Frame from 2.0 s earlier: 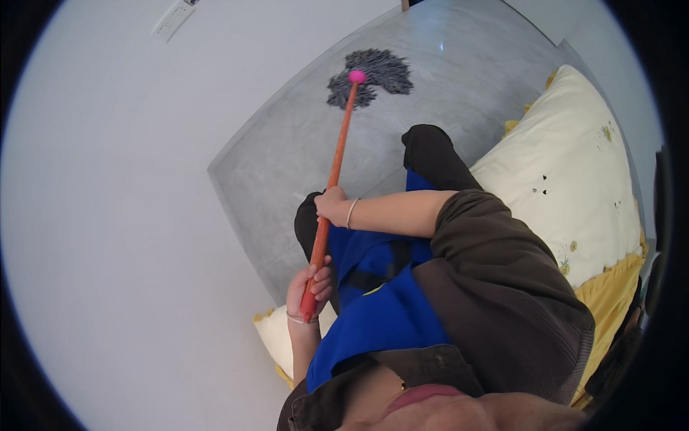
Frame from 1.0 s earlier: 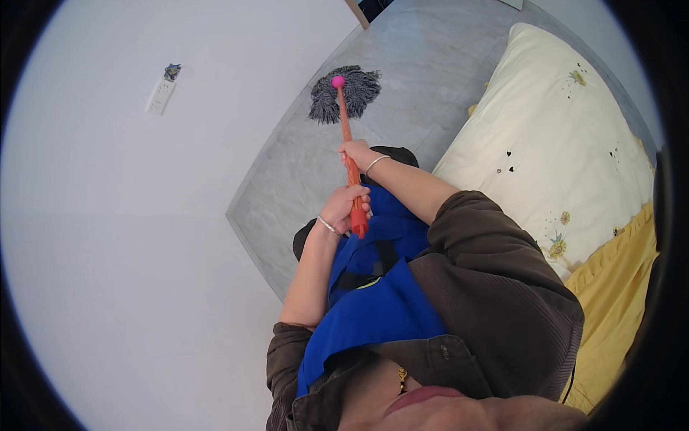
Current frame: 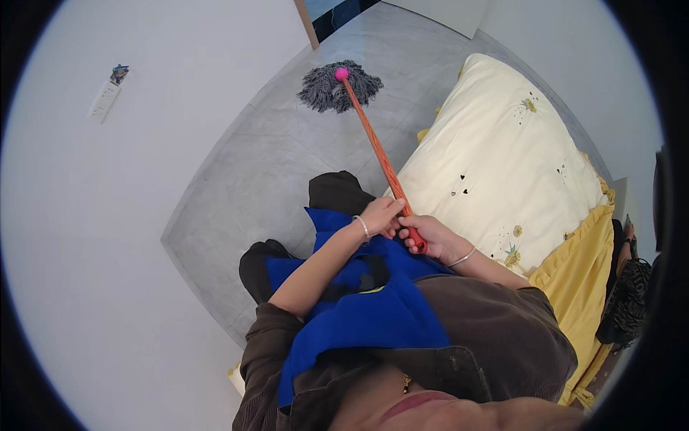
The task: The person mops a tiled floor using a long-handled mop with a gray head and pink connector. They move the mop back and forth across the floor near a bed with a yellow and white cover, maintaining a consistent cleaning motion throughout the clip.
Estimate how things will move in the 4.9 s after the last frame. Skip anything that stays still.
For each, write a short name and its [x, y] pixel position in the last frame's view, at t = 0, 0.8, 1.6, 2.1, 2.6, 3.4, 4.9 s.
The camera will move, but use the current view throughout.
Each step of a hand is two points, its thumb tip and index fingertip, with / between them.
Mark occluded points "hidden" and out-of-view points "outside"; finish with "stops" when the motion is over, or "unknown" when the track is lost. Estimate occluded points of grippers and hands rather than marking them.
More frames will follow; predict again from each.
mop with orange handle, pink connector and gray head: [376, 143] [347, 99] [387, 146] [358, 112] [357, 71] [405, 117] [302, 151]
left hand: [400, 202]/[400, 211] [256, 296]/[236, 291] [247, 272]/[232, 270] [247, 276]/[234, 274] [242, 278]/[232, 277] [258, 273]/[253, 269] [267, 264]/[265, 263]
right hand: [400, 215]/[397, 222] [367, 154]/[371, 159] [443, 251]/[444, 260] [385, 158]/[385, 168] [367, 100]/[369, 107] [463, 181]/[464, 182] [402, 160]/[398, 148]

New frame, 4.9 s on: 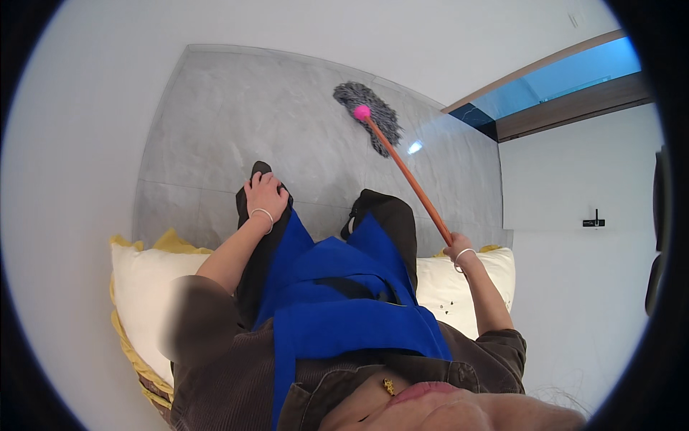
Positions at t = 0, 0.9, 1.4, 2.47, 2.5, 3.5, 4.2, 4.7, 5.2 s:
mop with orange handle, pink connector and gray head: [401, 165] [301, 188] [328, 194] [450, 251] [450, 254] [437, 219] [444, 223] [450, 228] [446, 205]
left hand: [279, 189]/[275, 185] [262, 186]/[261, 182] [249, 198]/[250, 187] [262, 203]/[262, 194] [263, 203]/[264, 194] [266, 232]/[269, 220] [268, 228]/[270, 216] [272, 202]/[266, 188] [286, 204]/[282, 193]
right hand: [444, 250]/[448, 241] [322, 234]/[326, 236] [331, 228]/[334, 228] [445, 288]/[441, 290] [445, 294]/[441, 295] [421, 244]/[419, 251] [427, 272]/[427, 276] [453, 309]/[454, 310] [457, 272]/[463, 276]

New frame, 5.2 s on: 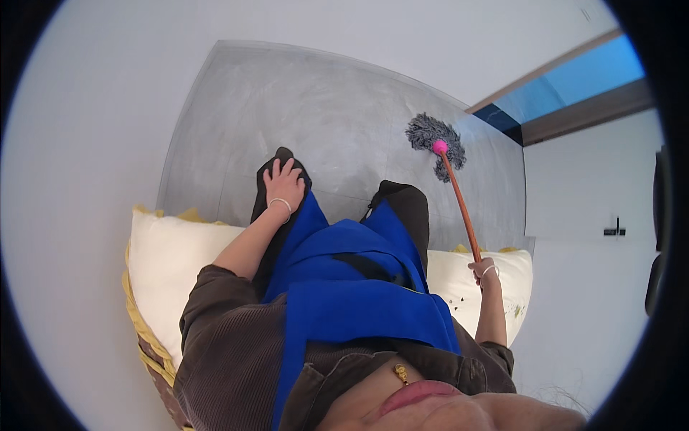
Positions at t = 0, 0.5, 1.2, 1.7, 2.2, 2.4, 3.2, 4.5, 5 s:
mop with orange handle, pink connector and gray head: [458, 194] [411, 162] [311, 141] [309, 153] [386, 188] [417, 197] [374, 148] [359, 144] [406, 155]
left hand: [300, 180]/[297, 170] [305, 180]/[304, 174] [299, 182]/[299, 174] [331, 196]/[341, 182] [392, 214]/[400, 211] [414, 220]/[416, 217] [409, 173]/[414, 167] [307, 142]/[309, 138] [346, 150]/[348, 148]
right hand: [468, 265]/[474, 269] [450, 243]/[458, 245] [338, 177]/[340, 176] [358, 228]/[350, 226] [451, 272]/[439, 262] [487, 296]/[484, 286] [544, 238]/[542, 230] [560, 145]/[543, 128] [548, 206]/[540, 204]

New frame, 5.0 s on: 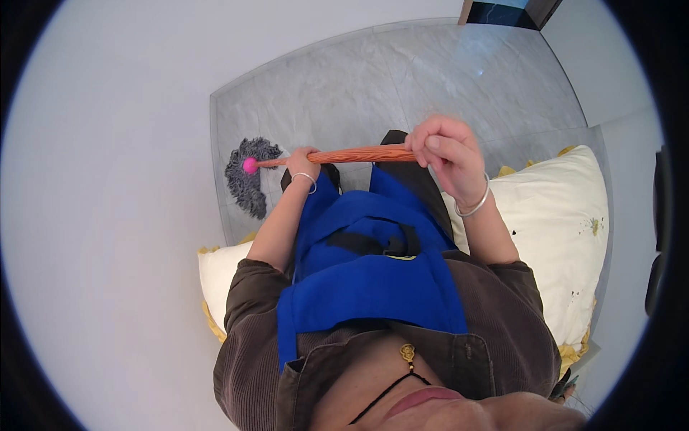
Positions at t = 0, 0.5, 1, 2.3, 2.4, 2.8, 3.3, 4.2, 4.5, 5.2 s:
mop with orange handle, pink connector and gray head: [325, 157] [427, 118] [464, 125] [329, 102] [323, 97] [292, 107] [340, 94] [454, 85] [471, 94] [432, 96]
left hand: [316, 156]/[318, 152] [414, 118]/[420, 115] [504, 156]/[504, 149] [362, 111]/[361, 101] [353, 108]/[349, 97] [318, 109]/[319, 113] [377, 102]/[377, 104] [477, 126]/[474, 126] [483, 134]/[479, 132] [451, 131]/[448, 134]
right hand: [434, 140]/[421, 146] [578, 197]/[565, 194] [642, 280]/[642, 260] [417, 119]/[412, 125] [401, 113]/[397, 119] [320, 132]/[320, 136] [390, 118]/[387, 125] [471, 156]/[463, 152] [457, 167]/[455, 163] [408, 199]/[410, 197]

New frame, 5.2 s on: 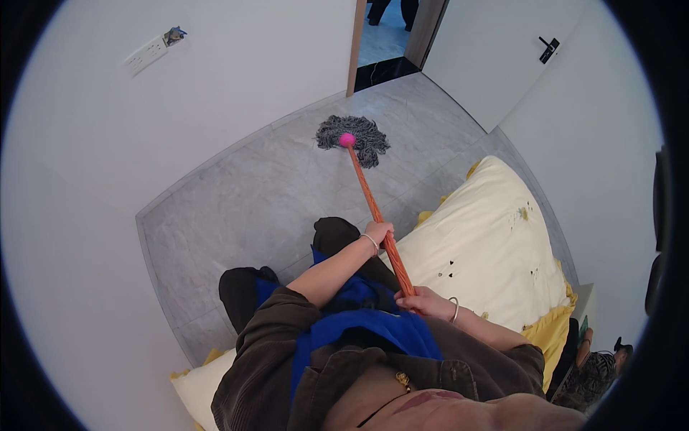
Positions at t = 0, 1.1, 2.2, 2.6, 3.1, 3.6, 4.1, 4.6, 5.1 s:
mop with orange handle, pink connector and gray head: [372, 205] [280, 260] [241, 264] [297, 238] [390, 233] [412, 194] [380, 155] [365, 175] [327, 226]
left hand: [392, 227]/[390, 231] [307, 255]/[306, 258] [264, 259]/[264, 264] [320, 234]/[319, 239] [412, 245]/[410, 249] [418, 216]/[411, 226] [381, 211]/[384, 218] [332, 269]/[325, 271] [208, 388]/[198, 358]
right hand: [398, 302]/[395, 299] [338, 335]/[342, 334] [284, 283]/[286, 290] [360, 252]/[358, 260] [448, 275]/[435, 277] [429, 237]/[424, 242] [363, 182]/[360, 189] [328, 224]/[324, 230] [310, 255]/[301, 264]

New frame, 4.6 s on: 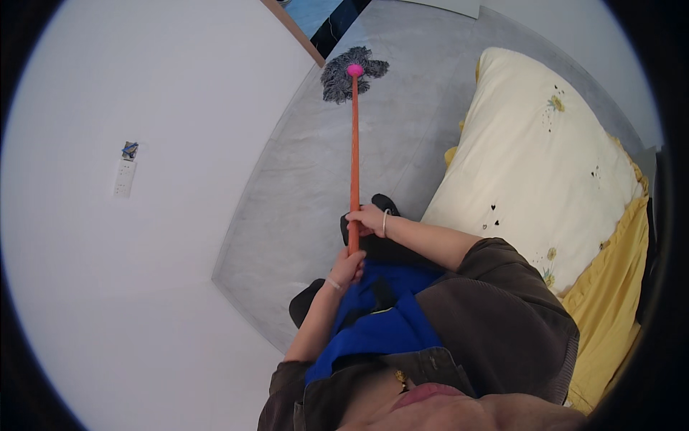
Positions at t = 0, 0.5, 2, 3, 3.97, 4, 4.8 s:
mop with orange handle, pink connector and gray head: [355, 151] [324, 239] [339, 150] [360, 173] [334, 236] [334, 235] [350, 190]
left hand: [363, 254]/[359, 257] [273, 383]/[265, 368] [323, 195]/[319, 196] [354, 272]/[349, 271] [243, 369]/[231, 361] [240, 367]/[229, 361] [276, 289]/[275, 288]
right hand: [346, 214]/[348, 219] [330, 259]/[331, 266] [342, 276]/[343, 280] [365, 250]/[364, 257] [310, 236]/[312, 237] [309, 235]/[311, 237] [344, 174]/[345, 176]

